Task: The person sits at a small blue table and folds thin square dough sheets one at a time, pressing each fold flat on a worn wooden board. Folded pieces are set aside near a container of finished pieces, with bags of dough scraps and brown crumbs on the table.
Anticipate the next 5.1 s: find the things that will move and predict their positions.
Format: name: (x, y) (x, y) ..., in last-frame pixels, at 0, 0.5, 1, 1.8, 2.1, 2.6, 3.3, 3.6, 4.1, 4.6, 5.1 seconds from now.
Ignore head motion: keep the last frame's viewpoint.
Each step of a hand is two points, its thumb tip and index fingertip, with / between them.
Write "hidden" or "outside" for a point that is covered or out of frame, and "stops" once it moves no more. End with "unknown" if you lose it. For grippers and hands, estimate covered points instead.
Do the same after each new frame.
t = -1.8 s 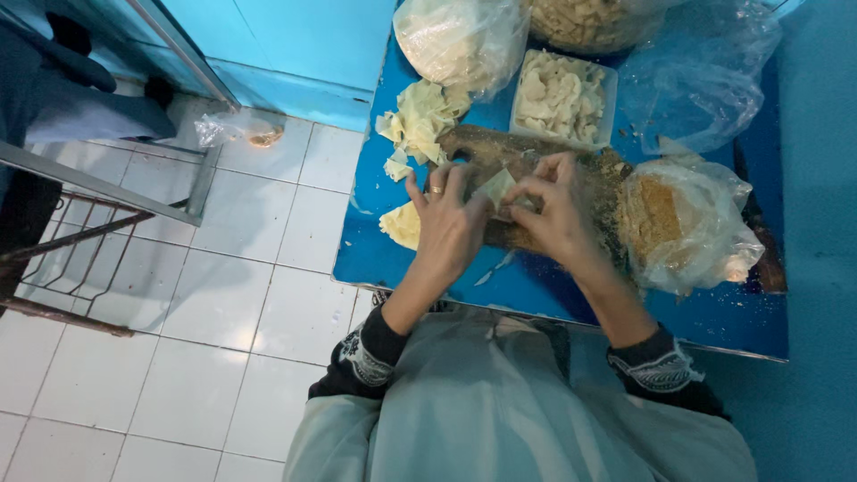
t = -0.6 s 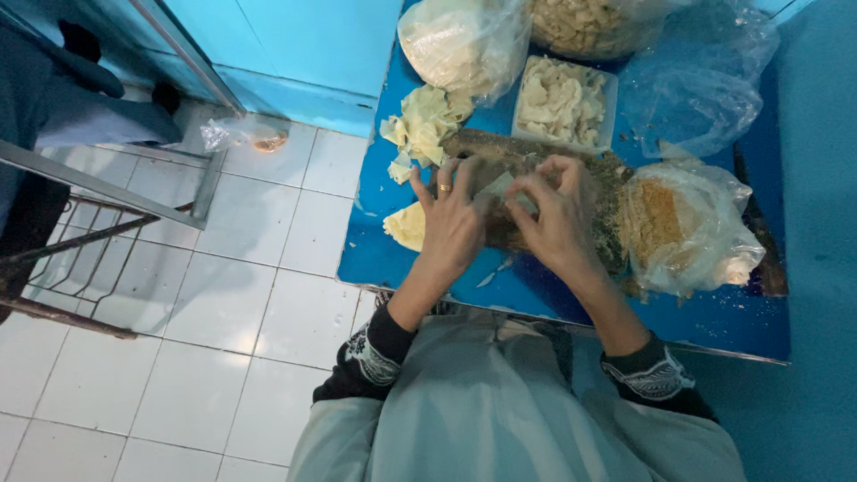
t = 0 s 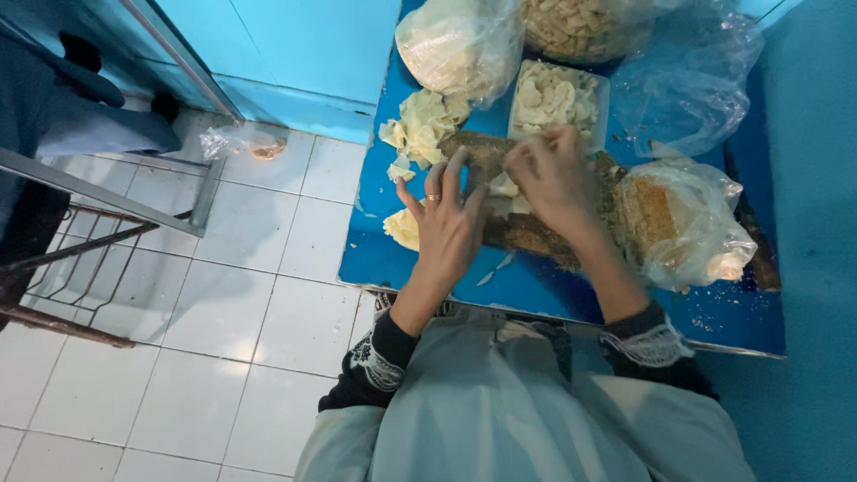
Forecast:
thin pale dough sheet: (503, 185) (518, 204) hidden hidden hidden hidden hidden hidden hidden hidden hidden
thin pale dough sheet: (520, 204) (520, 204) (520, 204) (520, 204) (520, 204) (515, 194) (507, 191) (506, 189) stops
left hand: (482, 207)/(483, 187) (485, 214)/(470, 188) (482, 206)/(478, 192) (469, 204)/(470, 178) (465, 203)/(477, 178) (477, 205)/(485, 177) (484, 198)/(482, 185) (480, 213)/(486, 206) (478, 206)/(485, 196) (488, 196)/(496, 177) (491, 195)/(493, 190)
right hand: (508, 168)/(515, 160) (527, 198)/(529, 189) unknown

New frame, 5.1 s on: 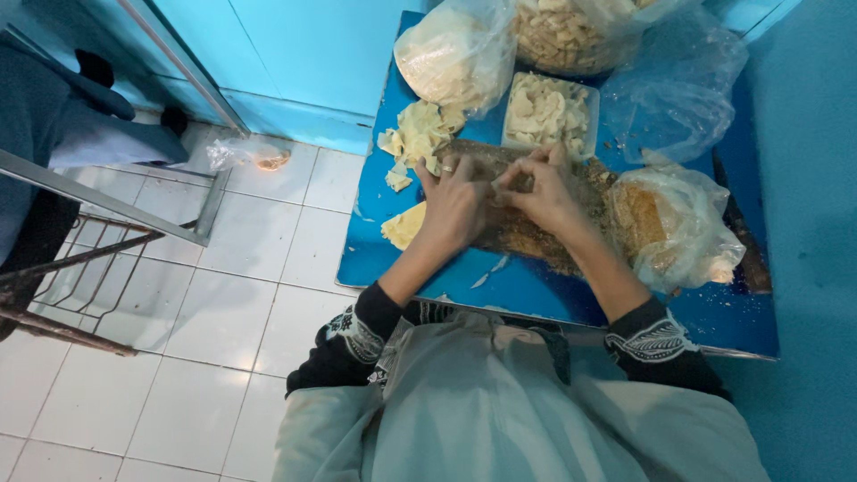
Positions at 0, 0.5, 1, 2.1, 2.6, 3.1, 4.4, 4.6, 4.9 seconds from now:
thin pale dough sheet: (494, 187) (497, 194) (495, 193) (490, 190) (492, 190) (487, 225) hidden hidden hidden
stack of yellowish dough sheets: (403, 226) (403, 226) (403, 226) (403, 226) (403, 226) (403, 226) (422, 240) (468, 237) (504, 236)
left hand: (486, 200)/(488, 195) (481, 202)/(489, 193) (484, 200)/(488, 190) (444, 194)/(450, 167) (440, 194)/(439, 182) (479, 230)/(477, 219) (417, 234)/(401, 220) (449, 239)/(437, 221) (437, 230)/(423, 201)
right hand: (496, 199)/(508, 185) (503, 213)/(508, 200) (506, 209)/(509, 198) (494, 174)/(507, 166) (503, 197)/(508, 193) (501, 228)/(506, 215) outside (522, 199)/(513, 154) (520, 220)/(521, 183)

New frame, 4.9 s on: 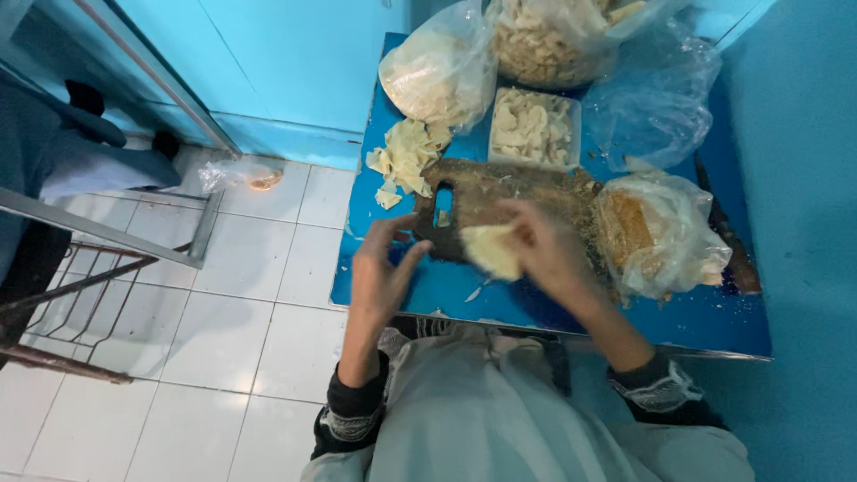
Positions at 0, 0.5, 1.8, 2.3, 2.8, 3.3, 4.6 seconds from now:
stack of yellowish dough sheets: (491, 250) (495, 210) (481, 229) (483, 234) (482, 242) (463, 240) (413, 224)
left hand: (428, 246)/(413, 218) (433, 248)/(426, 235) (466, 237)/(483, 236) (474, 244)/(484, 241) (462, 245)/(476, 259) (433, 249)/(450, 257) (393, 236)/(417, 226)
right hand: (510, 231)/(509, 195) (518, 195)/(523, 158) (497, 247)/(501, 229) (497, 258)/(500, 244) (535, 228)/(532, 225) (509, 242)/(516, 232) (435, 233)/(430, 216)

